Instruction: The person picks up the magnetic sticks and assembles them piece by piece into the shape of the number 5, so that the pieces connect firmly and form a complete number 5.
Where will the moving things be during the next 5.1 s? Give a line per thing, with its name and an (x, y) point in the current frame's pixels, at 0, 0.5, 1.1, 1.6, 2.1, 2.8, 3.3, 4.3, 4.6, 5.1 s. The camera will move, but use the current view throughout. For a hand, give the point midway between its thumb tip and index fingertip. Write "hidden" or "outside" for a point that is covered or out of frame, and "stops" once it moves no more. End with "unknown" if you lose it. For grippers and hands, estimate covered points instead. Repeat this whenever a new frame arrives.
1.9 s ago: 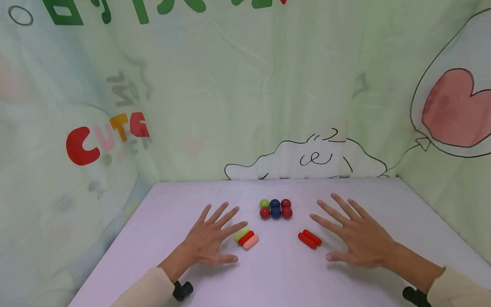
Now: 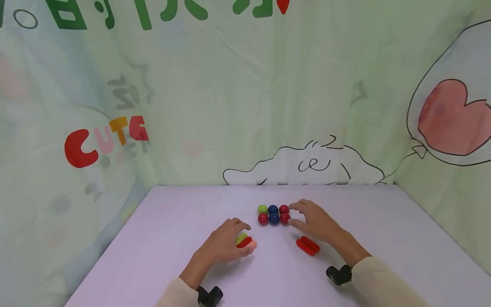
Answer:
red magnetic ball: (285, 219) (285, 219) (285, 220) (285, 222) (287, 227) (289, 238) stops
pink magnetic stick: (250, 247) (250, 247) (250, 247) (250, 247) (252, 246) (255, 244) (257, 244) (263, 242) (268, 241) (272, 242)
left hand: (264, 238) (263, 242) (263, 244) (264, 244) (265, 244) (268, 243) (270, 244) (276, 242) (281, 243) (285, 242)
right hand: (300, 215) (295, 217) (295, 221) (294, 224) (296, 229) (297, 238) stops

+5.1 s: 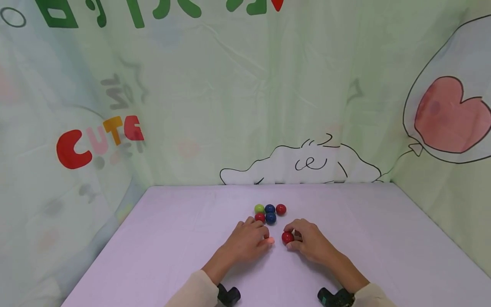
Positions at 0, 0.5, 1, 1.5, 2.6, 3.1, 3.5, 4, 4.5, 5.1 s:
left hand: (281, 242) (284, 242) (286, 239) (287, 238) (281, 218) (284, 218) (286, 221) (287, 221) (287, 218) (283, 217)

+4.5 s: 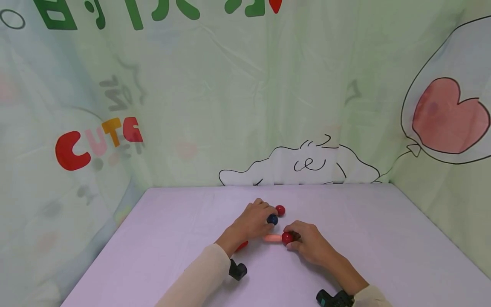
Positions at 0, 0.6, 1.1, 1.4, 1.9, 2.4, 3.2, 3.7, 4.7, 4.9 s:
blue magnetic ball: (272, 220) (268, 220) (256, 227) (254, 232) (256, 236) stops
red magnetic stick: (242, 246) (242, 246) (242, 246) (242, 246) (242, 246) (242, 246) (242, 246) (242, 244) (248, 246) (252, 245)
left hand: (286, 219) (282, 218) (271, 226) (268, 231) (270, 236) (270, 237) (262, 237) (256, 244) (261, 243) (265, 241)

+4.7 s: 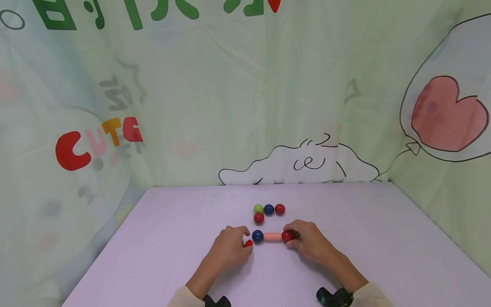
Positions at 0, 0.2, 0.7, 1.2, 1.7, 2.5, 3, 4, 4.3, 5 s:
red magnetic stick: (248, 245) (252, 244) (255, 252) stops
red magnetic ball: (259, 218) (259, 218) (259, 218) (259, 218) (259, 218) (259, 219) (257, 218) (257, 236) (256, 247) (254, 258)
left hand: (262, 242) (265, 240) (270, 238) (271, 235) (270, 231) (274, 219) (274, 218) (275, 237) (274, 250) (276, 262)

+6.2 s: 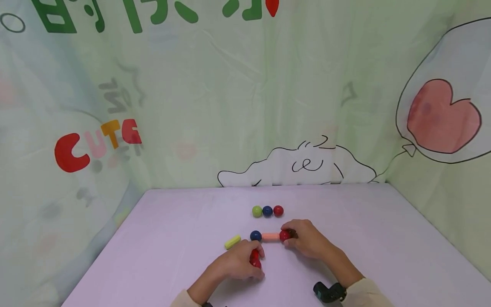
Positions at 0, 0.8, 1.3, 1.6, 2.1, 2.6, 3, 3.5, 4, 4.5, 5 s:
red magnetic stick: (255, 252) (253, 246) (254, 240) stops
red magnetic stick: hidden (310, 244) (310, 244) (310, 244) (310, 244) (311, 241) (309, 240) (293, 242) (276, 252) (269, 255) (270, 255)
left hand: (276, 265) (274, 256) (271, 252) (270, 257) (267, 256) stops
right hand: (293, 237) (302, 228) (306, 232) (310, 234) (318, 240) (322, 244) (319, 243) (303, 245) (288, 255) (282, 257) (299, 235)

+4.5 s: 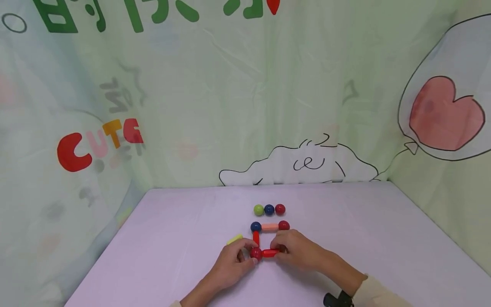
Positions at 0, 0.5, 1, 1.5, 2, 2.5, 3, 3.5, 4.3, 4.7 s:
blue magnetic ball: (269, 210) (269, 210) (269, 210) (269, 210) (269, 210) (269, 210) (269, 213) (268, 213) (282, 233) (287, 246)
right hand: (284, 255) (301, 233) (307, 225) (296, 213) (282, 210) (281, 211) (278, 215) (277, 215) (291, 235) (294, 250)

